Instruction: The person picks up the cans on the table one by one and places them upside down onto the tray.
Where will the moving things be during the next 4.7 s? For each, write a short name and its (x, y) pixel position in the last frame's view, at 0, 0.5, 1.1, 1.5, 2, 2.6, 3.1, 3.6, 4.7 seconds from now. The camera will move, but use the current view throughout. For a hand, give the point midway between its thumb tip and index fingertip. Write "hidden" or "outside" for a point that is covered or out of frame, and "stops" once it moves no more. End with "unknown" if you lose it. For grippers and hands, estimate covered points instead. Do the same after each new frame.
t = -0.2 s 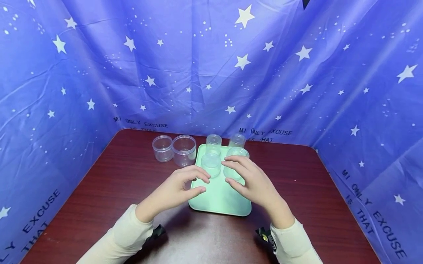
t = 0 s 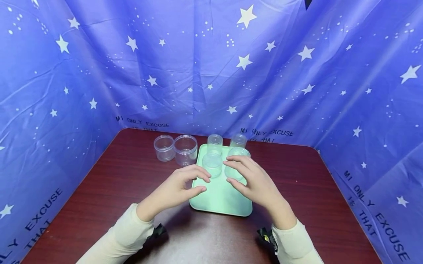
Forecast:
left hand: (213, 187) (210, 180) (207, 164) (208, 158) (208, 150) (206, 146) (205, 146) (202, 148) (200, 150)

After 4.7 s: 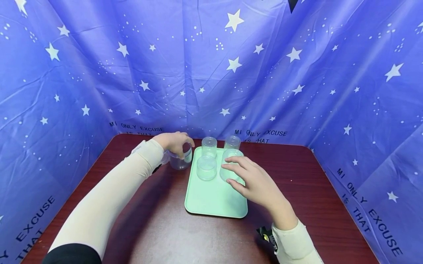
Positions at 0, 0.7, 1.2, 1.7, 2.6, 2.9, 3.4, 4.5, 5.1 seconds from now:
large clear plastic jar: (180, 155) (181, 155) (181, 154) (181, 150) (181, 146) (183, 149) (188, 149) (200, 161) (204, 166)
left hand: (193, 153) (193, 153) (193, 151) (190, 147) (185, 145) (186, 148) (189, 150) (195, 161) (196, 168)
right hand: (230, 175) (231, 175) (231, 174) (231, 174) (232, 175) (233, 174) (235, 173) stops

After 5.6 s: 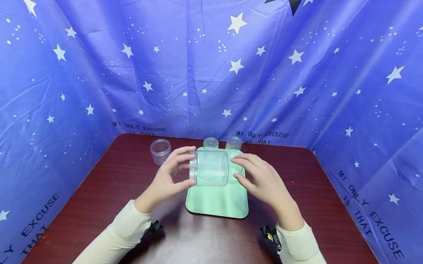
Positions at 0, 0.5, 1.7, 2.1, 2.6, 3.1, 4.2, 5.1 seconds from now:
right hand: (238, 169) (239, 167) (235, 171) (233, 174) (232, 176) (231, 177) (233, 178) (235, 176)

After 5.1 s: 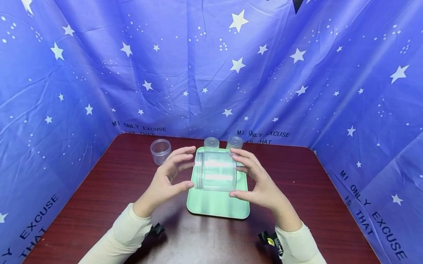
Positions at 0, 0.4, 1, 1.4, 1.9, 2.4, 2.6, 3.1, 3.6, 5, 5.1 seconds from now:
large clear plastic jar: (216, 171) (220, 170) (224, 169) (227, 170) (229, 172) (230, 175) (231, 177) (233, 179) (232, 183) (232, 191) (232, 191)
right hand: (237, 177) (241, 177) (243, 173) (244, 173) (242, 174) (240, 177) (240, 179) (239, 180) (237, 181) (235, 188) (235, 188)

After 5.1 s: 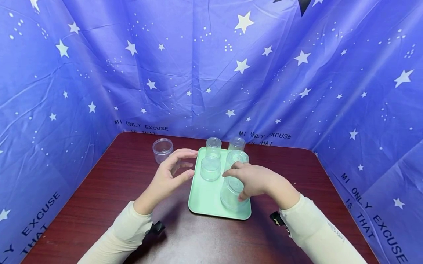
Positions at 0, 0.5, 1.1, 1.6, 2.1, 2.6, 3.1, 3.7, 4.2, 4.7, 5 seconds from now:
left hand: (200, 164) (200, 165) (201, 165) (201, 166) (201, 167) (200, 167) (201, 167) (204, 171) (205, 173) stops
right hand: (237, 189) (236, 190) (235, 192) (235, 192) (235, 193) (236, 192) (238, 187) (236, 179) (237, 180) (238, 183) (239, 183)

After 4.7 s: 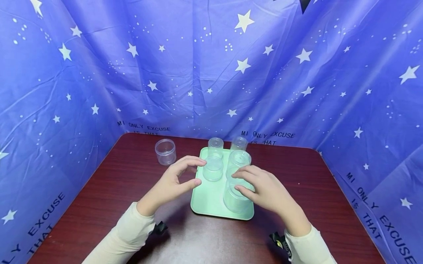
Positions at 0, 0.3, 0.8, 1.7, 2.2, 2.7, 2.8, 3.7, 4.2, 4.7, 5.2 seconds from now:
left hand: (208, 174) (208, 175) (211, 177) (211, 166) (199, 151) (189, 141) (186, 141) (179, 146) stops

